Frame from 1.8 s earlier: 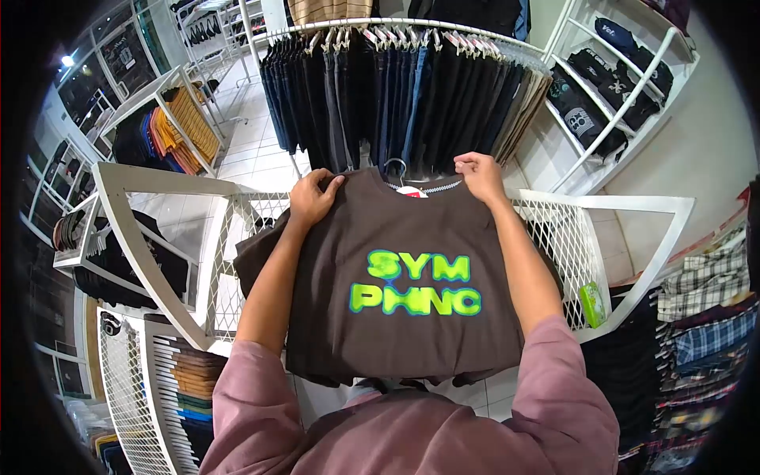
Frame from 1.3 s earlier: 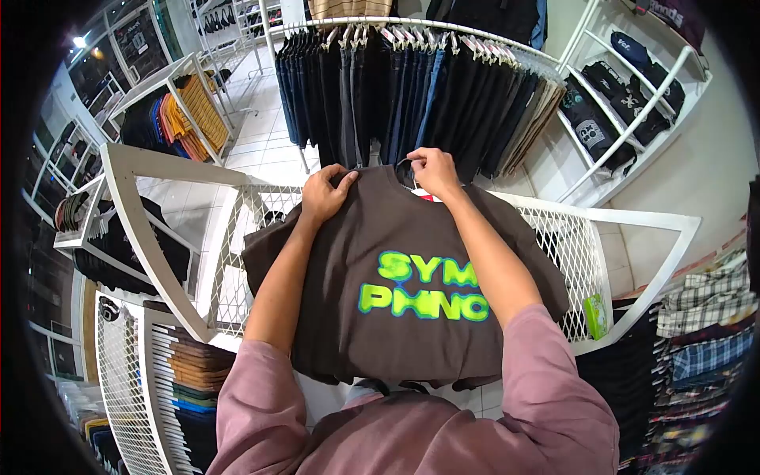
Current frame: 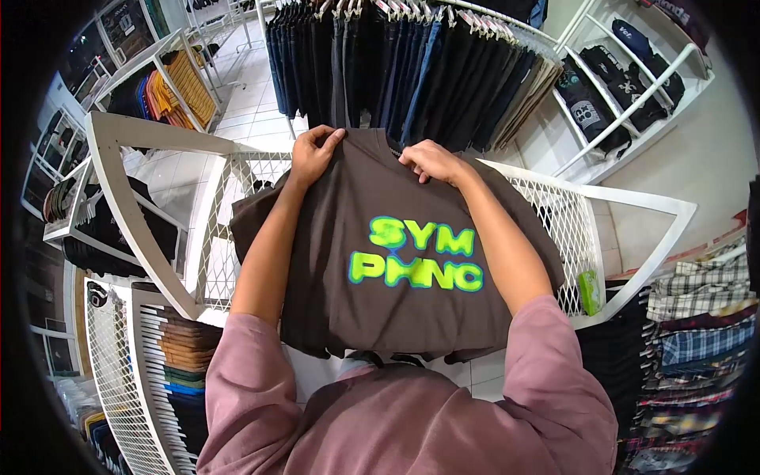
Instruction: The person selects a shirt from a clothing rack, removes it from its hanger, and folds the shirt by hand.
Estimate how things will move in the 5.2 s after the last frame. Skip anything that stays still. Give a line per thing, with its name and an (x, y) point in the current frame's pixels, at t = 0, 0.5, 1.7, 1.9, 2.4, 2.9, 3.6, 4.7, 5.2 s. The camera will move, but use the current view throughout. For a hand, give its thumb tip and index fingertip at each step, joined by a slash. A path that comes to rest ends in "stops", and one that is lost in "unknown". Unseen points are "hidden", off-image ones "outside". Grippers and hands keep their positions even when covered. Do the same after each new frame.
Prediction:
brown T-shirt with neon green lettering: (404, 249) (409, 253) (416, 275) (417, 276) (419, 283) (435, 340) (431, 348) (421, 281) (418, 257)
white hanger with red label: hidden hidden hidden hidden hidden hidden hidden (400, 396) (448, 383)
left hand: (342, 131)/(337, 136) (341, 133)/(334, 135) (397, 327)/(366, 318) (402, 325)/(368, 319) (415, 327)/(370, 336) (376, 393)/(350, 389) (376, 450)/(380, 455) (360, 352)/(384, 340) (372, 354)/(381, 333)
right hand: (401, 158)/(404, 171) (424, 165)/(429, 162) (461, 224)/(471, 224) (458, 220)/(469, 226) (444, 218)/(454, 226) (492, 354)/(497, 348) (446, 403)/(441, 394) (491, 343)/(520, 325) (432, 390)/(450, 374)

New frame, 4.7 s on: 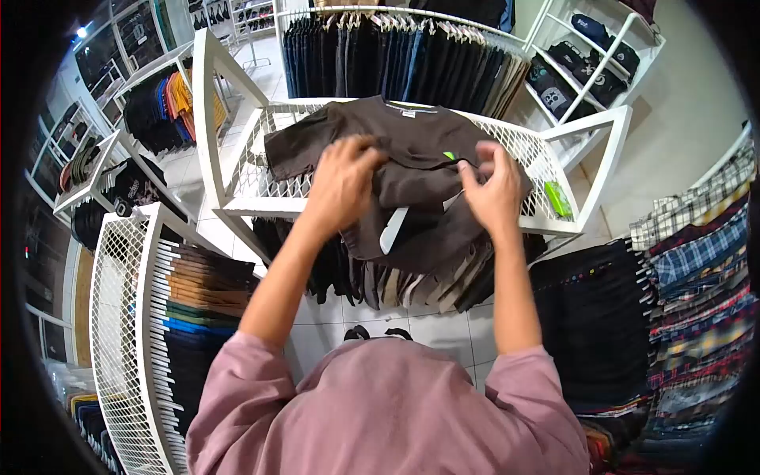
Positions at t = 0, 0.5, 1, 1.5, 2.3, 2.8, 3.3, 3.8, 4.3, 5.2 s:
white hanger with red label: (395, 226) (435, 224) (442, 222) (373, 227) (227, 271) (200, 257) (201, 250) (177, 245) (180, 241) hidden
left hand: (364, 177)/(381, 155) (372, 219)/(379, 196) (368, 216)/(372, 193) (377, 261)/(376, 257) (228, 279)/(214, 268) (217, 273)/(207, 261) (224, 267)/(222, 261) (193, 258)/(199, 254) (185, 252)/(193, 245) (266, 243)/(267, 228)
right hand: (459, 166)/(477, 154) (425, 249)/(439, 237) (484, 308)/(475, 289) (374, 330)/(372, 305) (288, 283)/(281, 270) (248, 274)/(240, 260) (243, 269)/(237, 256) (198, 252)/(198, 246) (188, 242)/(192, 238) (308, 247)/(299, 231)

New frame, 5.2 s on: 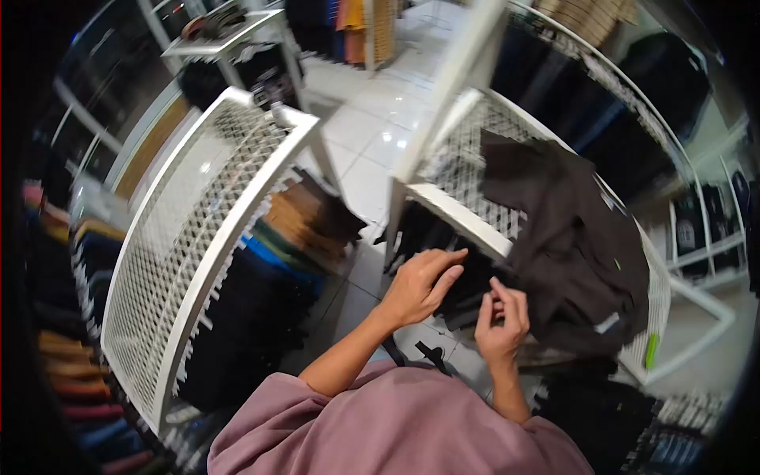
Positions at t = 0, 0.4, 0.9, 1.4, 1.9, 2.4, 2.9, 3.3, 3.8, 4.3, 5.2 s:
brown T-shirt with neon green lettering: (576, 243) (576, 243) (573, 254) (557, 277) (539, 258) (562, 257) (590, 250) (507, 303) (463, 290) (401, 343) (464, 263)
left hand: (454, 270)/(459, 252) (561, 287)/(567, 257) (534, 224)/(545, 214) (543, 209)/(545, 213) (562, 152)/(558, 144) (588, 142)/(585, 136) (661, 123)/(638, 92) (289, 436)/(197, 409) (208, 257)/(211, 235) outside/(528, 387) (528, 264)/(511, 239)
right hand: (488, 297)/(492, 279) (600, 334)/(622, 330) (632, 340)/(633, 335) (640, 341)/(630, 339) (634, 234)/(639, 230) (667, 234)/(667, 236) (732, 262)/(730, 254) (730, 269)/(730, 251) (680, 295)/(674, 287) (553, 376)/(559, 312) (584, 293)/(576, 277)

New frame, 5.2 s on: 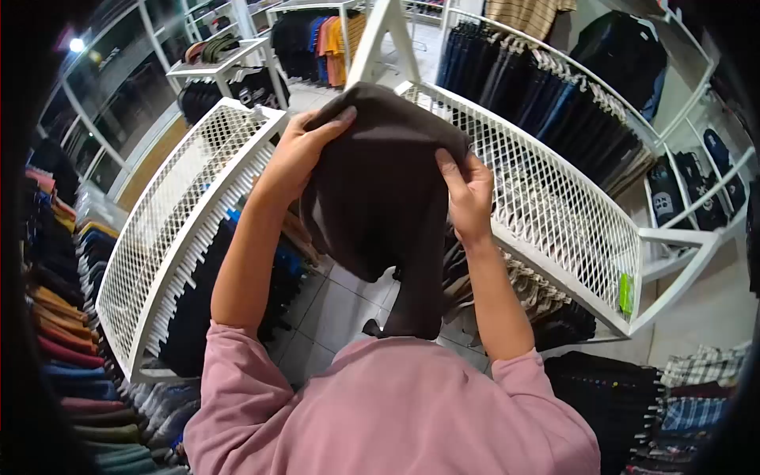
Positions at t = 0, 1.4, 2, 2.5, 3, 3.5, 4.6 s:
brown T-shirt with neon green lettering: (382, 190) (460, 214) (473, 210) (462, 211) (471, 213) (522, 182) (492, 223)
left hand: (350, 108)/(361, 116) (417, 5)/(394, 23) (414, 39)/(412, 47) (400, 38)/(404, 45) (360, 45)/(366, 44) outside (405, 112)/(425, 103)
right hand: (438, 150)/(431, 143) (572, 323)/(581, 326) (613, 236)/(611, 234) (607, 233)/(606, 237) (630, 279)/(633, 270) (697, 230)/(691, 230) (613, 245)/(616, 238)

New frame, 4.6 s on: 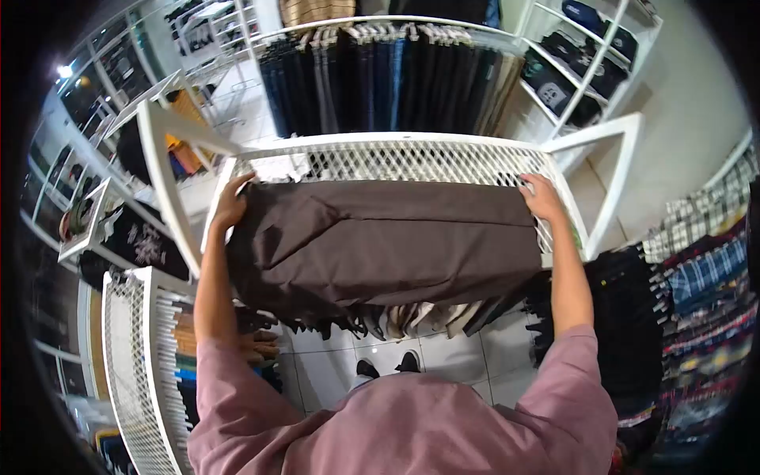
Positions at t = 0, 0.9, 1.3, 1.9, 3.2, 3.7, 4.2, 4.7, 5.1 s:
brown T-shirt with neon green lettering: (386, 243) (373, 226) (383, 231) (381, 236) (394, 210) (380, 213) (380, 213) (380, 213) (388, 217)
left hand: (241, 196)/(253, 173) (192, 162)/(202, 159) (246, 186)/(248, 173) (249, 284)/(240, 280) (231, 161)/(237, 150) (222, 275)/(212, 268) (245, 269)/(233, 265) (486, 284)/(488, 269) (541, 266)/(541, 254)
right hand: (521, 188)/(522, 177) (557, 168)/(554, 166) (512, 164)/(523, 155) (520, 268)/(541, 264) (552, 208)/(549, 210) (403, 235)/(410, 222) (372, 266)/(382, 235) (543, 240)/(551, 227) (515, 174)/(516, 167)

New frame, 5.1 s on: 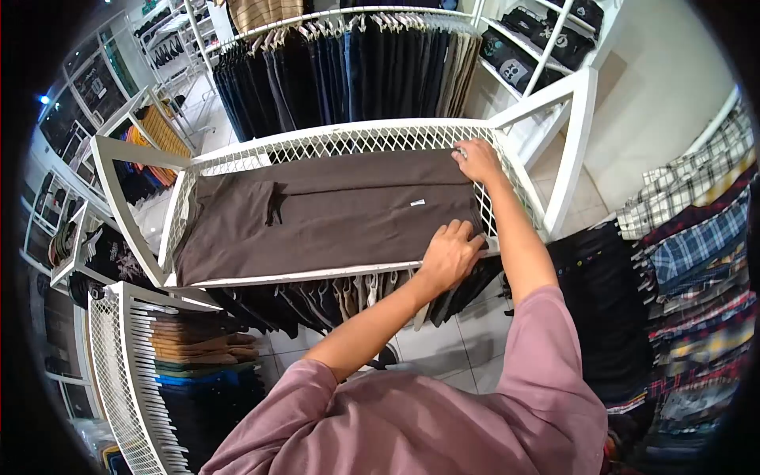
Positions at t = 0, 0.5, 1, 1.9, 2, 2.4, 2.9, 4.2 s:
brown T-shirt with neon green lettering: (332, 211) (310, 211) (283, 203) (270, 193) (260, 170) (228, 99) (272, 216) (283, 230)
left hand: (481, 252)/(481, 239) (355, 210)/(348, 207) (165, 252)/(168, 258) (161, 252)/(155, 257) (146, 229)/(135, 228) (102, 167)/(81, 145) (212, 299)/(200, 293) (226, 312)/(233, 301)
right hand: (455, 154)/(456, 146) (410, 107)/(404, 110) (200, 138)/(210, 135) (197, 128)/(205, 122) (197, 91)/(206, 83) (239, 41)/(243, 21) (320, 225)/(328, 216) (307, 242)/(320, 224)

